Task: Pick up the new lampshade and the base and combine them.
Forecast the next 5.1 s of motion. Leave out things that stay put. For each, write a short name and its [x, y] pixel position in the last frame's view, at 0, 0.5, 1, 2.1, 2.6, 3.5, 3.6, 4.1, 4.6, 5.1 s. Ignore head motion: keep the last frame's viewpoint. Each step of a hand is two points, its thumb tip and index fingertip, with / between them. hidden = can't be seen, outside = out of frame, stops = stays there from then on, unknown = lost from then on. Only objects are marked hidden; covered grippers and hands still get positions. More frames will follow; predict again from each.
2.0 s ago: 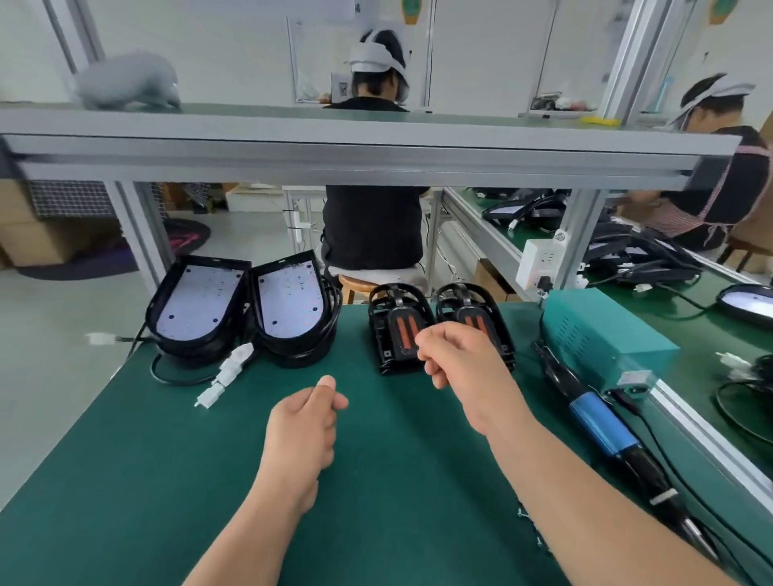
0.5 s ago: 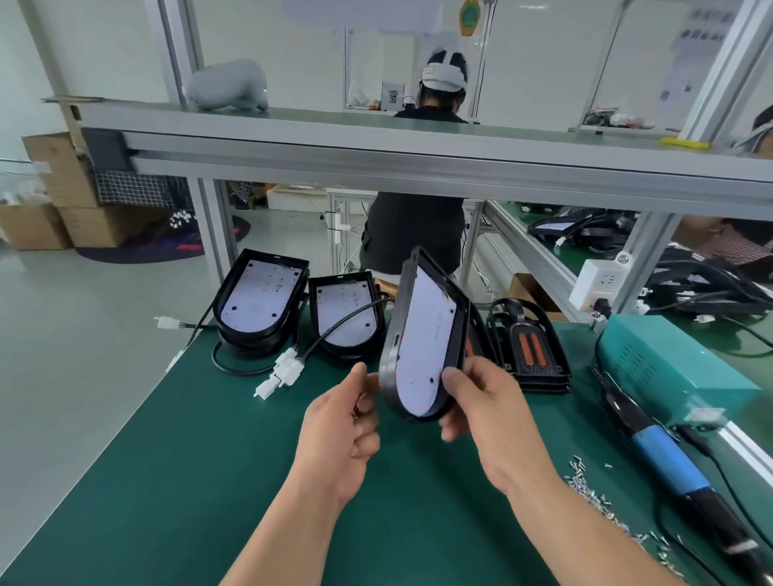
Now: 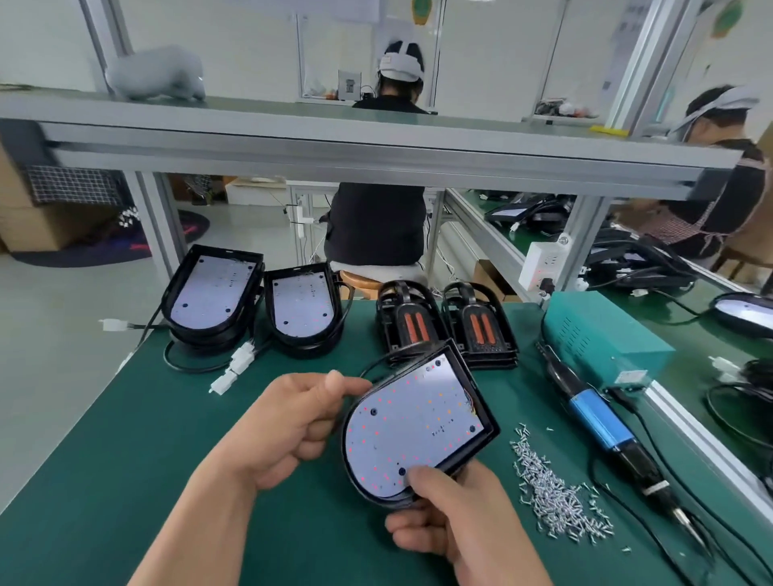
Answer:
black lamp base with white LED board: [417, 423] [410, 470] [430, 491] [430, 485] [431, 486] [431, 488] [431, 489] [428, 493] [429, 496] [434, 497]
black lampshade with orange reflector strips: [479, 323] [479, 323] [479, 323] [473, 319] [480, 325] [462, 379] [458, 402] [442, 464] [437, 492] [436, 496]
left hand: [340, 378]/[366, 389] [362, 428]/[362, 426] [382, 445]/[380, 448] [380, 434]/[347, 446] [380, 434]/[340, 444] [379, 430]/[338, 443] [380, 429]/[336, 440] [372, 431]/[360, 453] [386, 428]/[335, 450] [383, 424]/[365, 458]
right hand: [404, 481]/[401, 460] [393, 524]/[382, 559] [496, 375]/[493, 384] [466, 345]/[485, 328] [476, 349]/[491, 313] [488, 433]/[466, 374] [494, 454]/[463, 391] [507, 530]/[451, 458] [495, 544]/[441, 474] [482, 518]/[447, 476]

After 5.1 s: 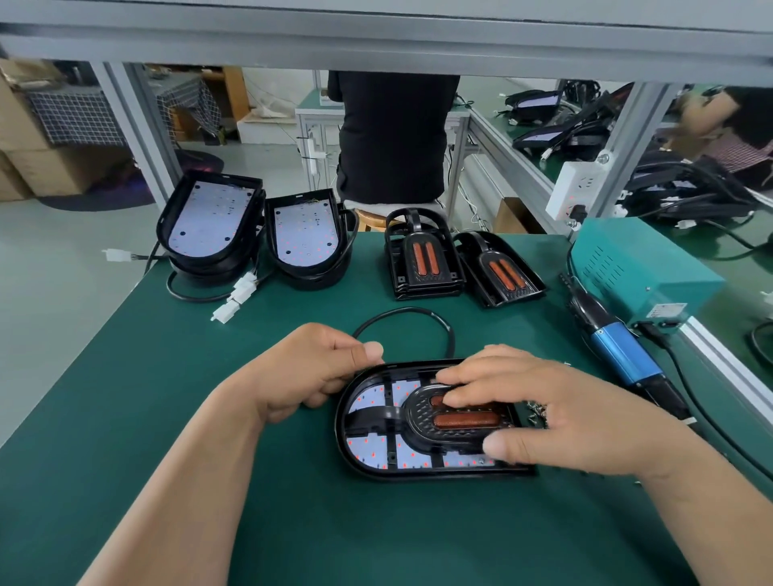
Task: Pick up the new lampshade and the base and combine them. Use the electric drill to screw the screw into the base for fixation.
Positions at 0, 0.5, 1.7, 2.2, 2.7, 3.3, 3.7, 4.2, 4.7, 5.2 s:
blue and black electric screwdriver: [624, 352] [631, 366] [645, 294] [609, 278] [558, 268] [548, 265] [543, 265] [536, 263] [535, 253] [538, 270]
handful of small silver screws: hidden [323, 351] [336, 330] [361, 350] hidden hidden hidden hidden hidden hidden
left hand: [384, 351]/[366, 384] [351, 319]/[356, 330] [350, 321]/[372, 315] [380, 341]/[401, 338] [399, 338]/[415, 346] [411, 348]/[424, 345] [416, 350]/[429, 348] [423, 355]/[432, 348] [425, 356]/[432, 349] [422, 345]/[433, 346]
right hand: [483, 443]/[448, 401] [584, 331]/[600, 331] [625, 291]/[616, 302] [571, 264]/[571, 268] [522, 252]/[527, 260] [511, 249]/[517, 249] [506, 249]/[512, 249] [502, 248]/[509, 251] [506, 239]/[509, 238] [510, 249]/[511, 257]

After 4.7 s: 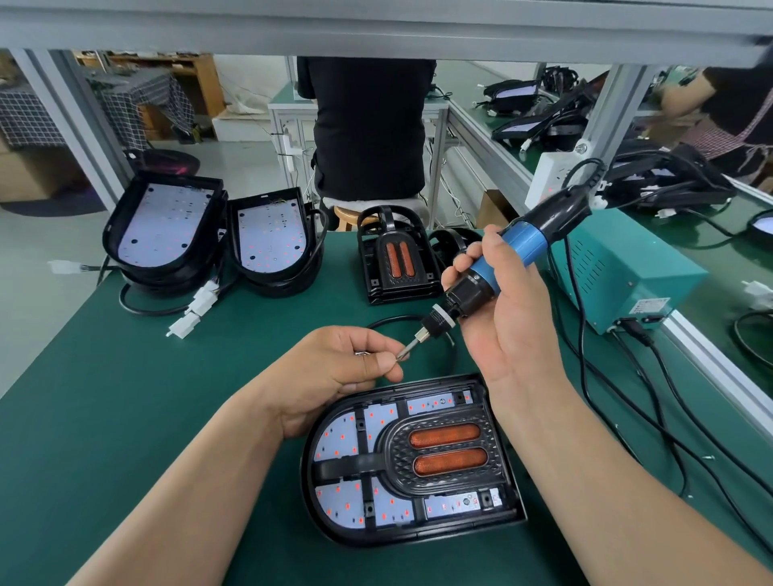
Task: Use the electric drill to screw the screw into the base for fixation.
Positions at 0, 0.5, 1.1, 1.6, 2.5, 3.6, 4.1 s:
blue and black electric screwdriver: [510, 254] [514, 271] [548, 266] [589, 246] [558, 254] [522, 269] [570, 271]
small silver screw: [400, 356] [401, 352] [417, 348] [470, 380] [460, 392] [451, 402] hidden
left hand: [397, 368]/[405, 360] [394, 356]/[407, 356] [401, 347]/[406, 367] [407, 390]/[403, 394] [406, 388]/[404, 396] [412, 402]/[402, 409] [418, 402]/[412, 400]
right hand: [479, 239]/[483, 237] [485, 248]/[486, 257] [518, 240]/[516, 248] [552, 227]/[548, 228] [521, 244]/[524, 235] [470, 275]/[483, 249] [522, 272]/[514, 230]

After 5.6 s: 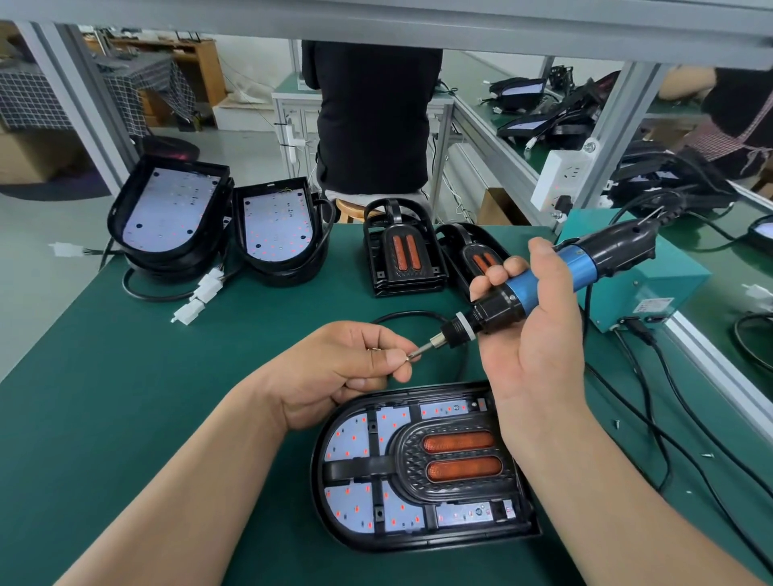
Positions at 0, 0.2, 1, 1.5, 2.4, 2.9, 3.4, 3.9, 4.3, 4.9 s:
blue and black electric screwdriver: [552, 279] [557, 280] [546, 275] [539, 272] [490, 286] [464, 302] [439, 319] [526, 276] [550, 279] [548, 279]
small silver screw: [408, 356] [407, 357] [409, 358] [391, 387] [374, 419] [362, 430] [360, 431] hidden hidden hidden
left hand: [399, 364]/[412, 363] [400, 365]/[415, 361] [399, 365]/[415, 360] [368, 384]/[379, 396] [371, 400]/[381, 403] [372, 400]/[381, 403] [377, 400]/[369, 410] [366, 372]/[382, 387] [390, 351]/[397, 363] [390, 370]/[409, 363]
right hand: [526, 247]/[526, 252] [532, 248]/[531, 254] [521, 243]/[521, 254] [510, 242]/[504, 239] [444, 271]/[445, 244] [412, 303]/[415, 252] [382, 327]/[378, 274] [496, 255]/[490, 230] [527, 251]/[523, 244] [526, 245]/[522, 246]

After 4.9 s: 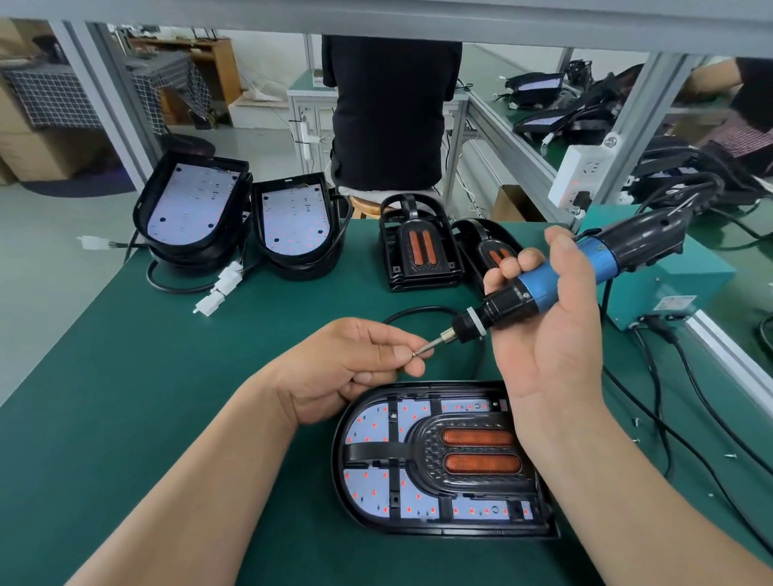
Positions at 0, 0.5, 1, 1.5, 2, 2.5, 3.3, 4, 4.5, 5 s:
black lamp base with white LED board: [442, 459] [442, 459] [442, 459] [442, 459] [442, 459] [442, 459] [442, 459] [442, 459] [442, 459] [438, 442]
blue and black electric screwdriver: [568, 273] [561, 268] [564, 267] [566, 274] [559, 270] [560, 263] [547, 264] [550, 273] [576, 258] [549, 296]
small silver screw: [414, 354] [417, 356] [417, 353] [413, 353] [417, 354] [414, 356] [403, 328] [399, 332] [414, 347] [405, 458]
left hand: [407, 362]/[426, 356] [410, 363]/[424, 359] [407, 358]/[423, 357] [404, 360]/[424, 355] [405, 360]/[421, 352] [405, 357]/[427, 351] [392, 334]/[405, 328] [390, 328]/[407, 332] [401, 355]/[404, 376] [397, 382]/[397, 385]
right hand: [546, 239]/[541, 240] [537, 239]/[535, 234] [541, 237]/[540, 228] [546, 239]/[542, 242] [557, 234]/[538, 246] [543, 237]/[537, 226] [527, 242]/[533, 238] [537, 245]/[528, 250] [557, 227]/[548, 230] [514, 274]/[497, 258]

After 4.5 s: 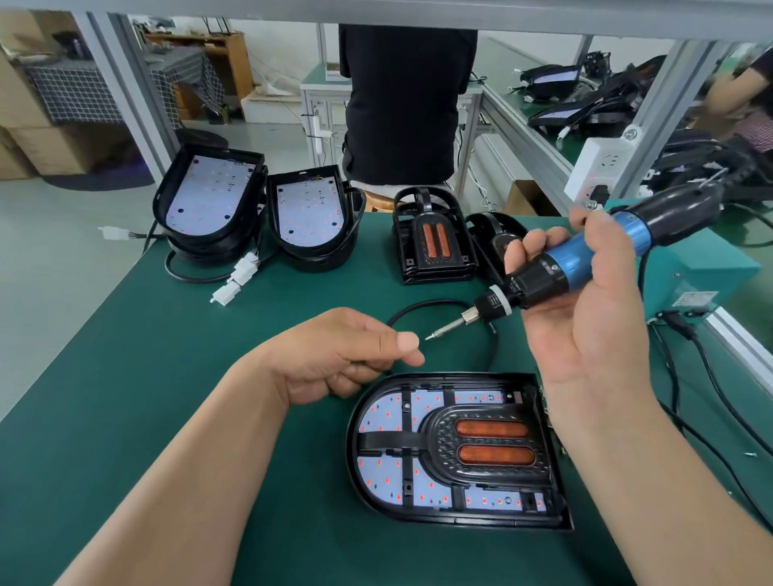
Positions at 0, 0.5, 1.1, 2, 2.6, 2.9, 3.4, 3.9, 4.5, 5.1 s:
black lamp base with white LED board: [457, 451] [451, 433] [445, 437] [447, 443] [452, 439] [451, 435] [461, 439] stops
blue and black electric screwdriver: [595, 250] [568, 287] [527, 316] [512, 358] [543, 349] [574, 303] [642, 277] [605, 278] [608, 277] [602, 273]
small silver screw: [429, 338] [420, 446] [404, 475] [407, 486] hidden hidden hidden hidden hidden hidden
left hand: [415, 346]/[418, 367] [411, 373]/[411, 376] [413, 371]/[410, 383] [404, 377]/[401, 389] [419, 371]/[417, 383] [423, 363]/[413, 381] [399, 323]/[409, 329] [428, 331]/[439, 335] [434, 353]/[450, 346] [436, 353]/[451, 347]
right hand: [577, 218]/[567, 222] [533, 265]/[516, 248] [480, 306]/[464, 272] [444, 359]/[434, 319] [494, 358]/[446, 294] [524, 291]/[514, 251] [618, 248]/[608, 239] [586, 245]/[581, 247] [592, 240]/[584, 249] [592, 236]/[578, 246]

